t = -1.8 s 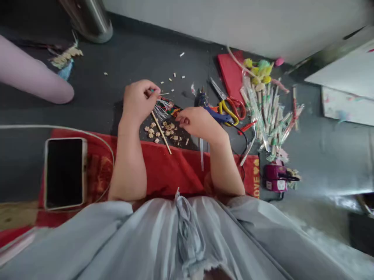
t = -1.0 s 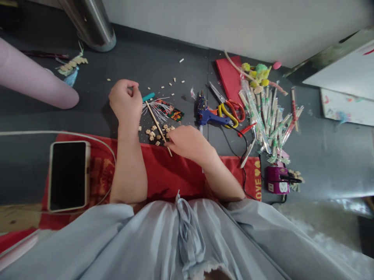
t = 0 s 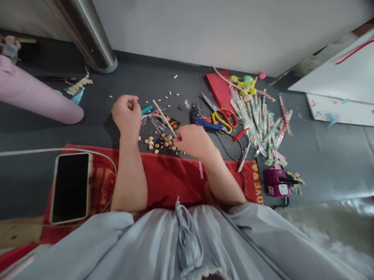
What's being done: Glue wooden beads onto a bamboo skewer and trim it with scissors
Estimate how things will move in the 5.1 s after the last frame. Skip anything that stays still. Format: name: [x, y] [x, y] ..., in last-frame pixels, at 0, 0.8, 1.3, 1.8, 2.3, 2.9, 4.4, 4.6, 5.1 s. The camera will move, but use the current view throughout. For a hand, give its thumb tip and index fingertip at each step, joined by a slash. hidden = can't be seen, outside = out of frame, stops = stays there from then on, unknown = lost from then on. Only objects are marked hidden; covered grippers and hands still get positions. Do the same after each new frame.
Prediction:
left hand: [135, 103]/[139, 99] [128, 100]/[130, 92] [134, 100]/[138, 95] [138, 102]/[142, 97] [138, 103]/[143, 98] [138, 103]/[143, 98] [165, 115]/[167, 114] [172, 122]/[169, 120] [174, 123]/[170, 124]
right hand: [179, 138]/[179, 140] [185, 126]/[182, 128] [191, 122]/[188, 123] [187, 140]/[180, 143] [182, 137]/[177, 139] [179, 136]/[175, 138] [174, 122]/[171, 119] [172, 120]/[169, 117] [168, 120]/[167, 121]

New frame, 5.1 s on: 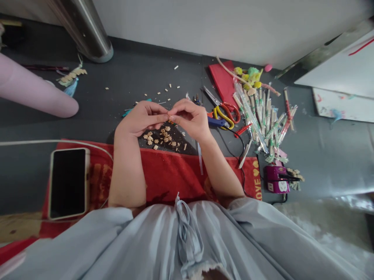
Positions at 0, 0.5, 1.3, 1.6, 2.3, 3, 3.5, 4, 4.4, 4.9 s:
right hand: [167, 115]/[167, 115] [168, 112]/[170, 114] [176, 118]/[179, 118] [176, 121]/[178, 119] [176, 126]/[179, 121] [174, 120]/[168, 118] [178, 120]/[173, 116] [180, 116]/[179, 108] [180, 111]/[185, 104] [179, 111]/[183, 109]

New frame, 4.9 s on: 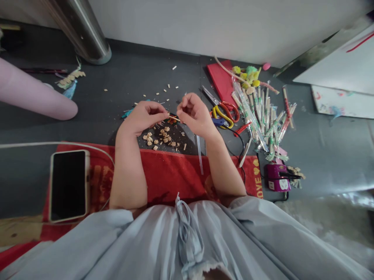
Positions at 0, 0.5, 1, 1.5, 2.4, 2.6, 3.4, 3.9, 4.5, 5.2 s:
right hand: [178, 112]/[181, 109] [175, 113]/[182, 105] [174, 114]/[183, 106] [175, 113]/[184, 109] [174, 115]/[184, 107] [177, 112]/[185, 106] [169, 115]/[170, 116] [171, 115]/[169, 117] [170, 117]/[168, 118] [221, 118]/[218, 116]

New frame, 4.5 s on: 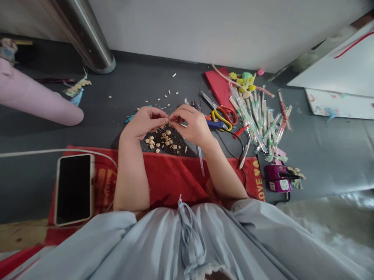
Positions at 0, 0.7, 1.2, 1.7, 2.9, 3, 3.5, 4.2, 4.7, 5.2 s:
blue hot glue gun: [202, 120] [202, 120] [200, 119] [208, 110] [190, 114] [190, 114] [193, 114] [221, 96] [209, 100] [223, 94]
red and clear plastic chopstick wrapper: hidden hidden hidden hidden [186, 110] [186, 110] [188, 111] [192, 112] [188, 112] [193, 98]
left hand: [170, 121]/[169, 121] [168, 121]/[165, 122] [169, 121]/[165, 121] [169, 121]/[165, 122] [169, 113]/[167, 114] [169, 114]/[167, 116] [172, 117]/[169, 118] [172, 118]/[169, 118] [170, 116]/[167, 117] [162, 106]/[161, 107]
right hand: [172, 121]/[169, 122] [220, 121]/[217, 120] [210, 125]/[207, 117] [208, 120]/[207, 109] [198, 122]/[194, 112] [198, 123]/[194, 113] [198, 124]/[195, 112] [213, 113]/[216, 101] [202, 111]/[203, 106] [215, 102]/[215, 103]

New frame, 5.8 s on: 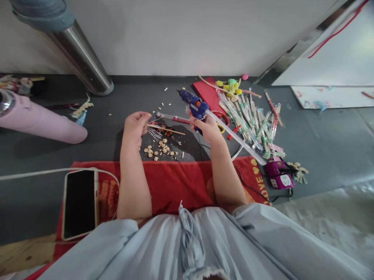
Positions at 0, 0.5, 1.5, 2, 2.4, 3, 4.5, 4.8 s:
blue hot glue gun: [195, 108] [184, 113] stops

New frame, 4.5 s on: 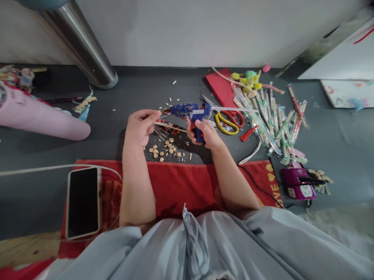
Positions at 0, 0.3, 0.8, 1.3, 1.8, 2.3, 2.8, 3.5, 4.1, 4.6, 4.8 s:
small wooden bead: [161, 113] [161, 113] [160, 113] [160, 113] [161, 112] [160, 112] [160, 112] [160, 112] [159, 111] [154, 108] [154, 107]
blue hot glue gun: [193, 113] [193, 113] [193, 113] [193, 113] [194, 112] [193, 112] [193, 113] [194, 112] [192, 112] [206, 108] [202, 118]
left hand: [162, 113]/[158, 114] [162, 114]/[158, 114] [163, 113]/[159, 114] [163, 113]/[158, 114] [163, 113]/[159, 114] [161, 113]/[158, 113] [161, 113]/[158, 112] [162, 114]/[158, 114] [161, 111]/[158, 112] [156, 106]/[153, 110] [156, 106]/[152, 110]
right hand: [195, 121]/[190, 128] [195, 121]/[191, 129] [195, 121]/[192, 131] [195, 121]/[192, 130] [197, 120]/[191, 128] [195, 121]/[191, 129] [195, 121]/[191, 130] [195, 121]/[191, 128] [195, 121]/[190, 128] [202, 120]/[202, 115] [210, 127]/[205, 115]

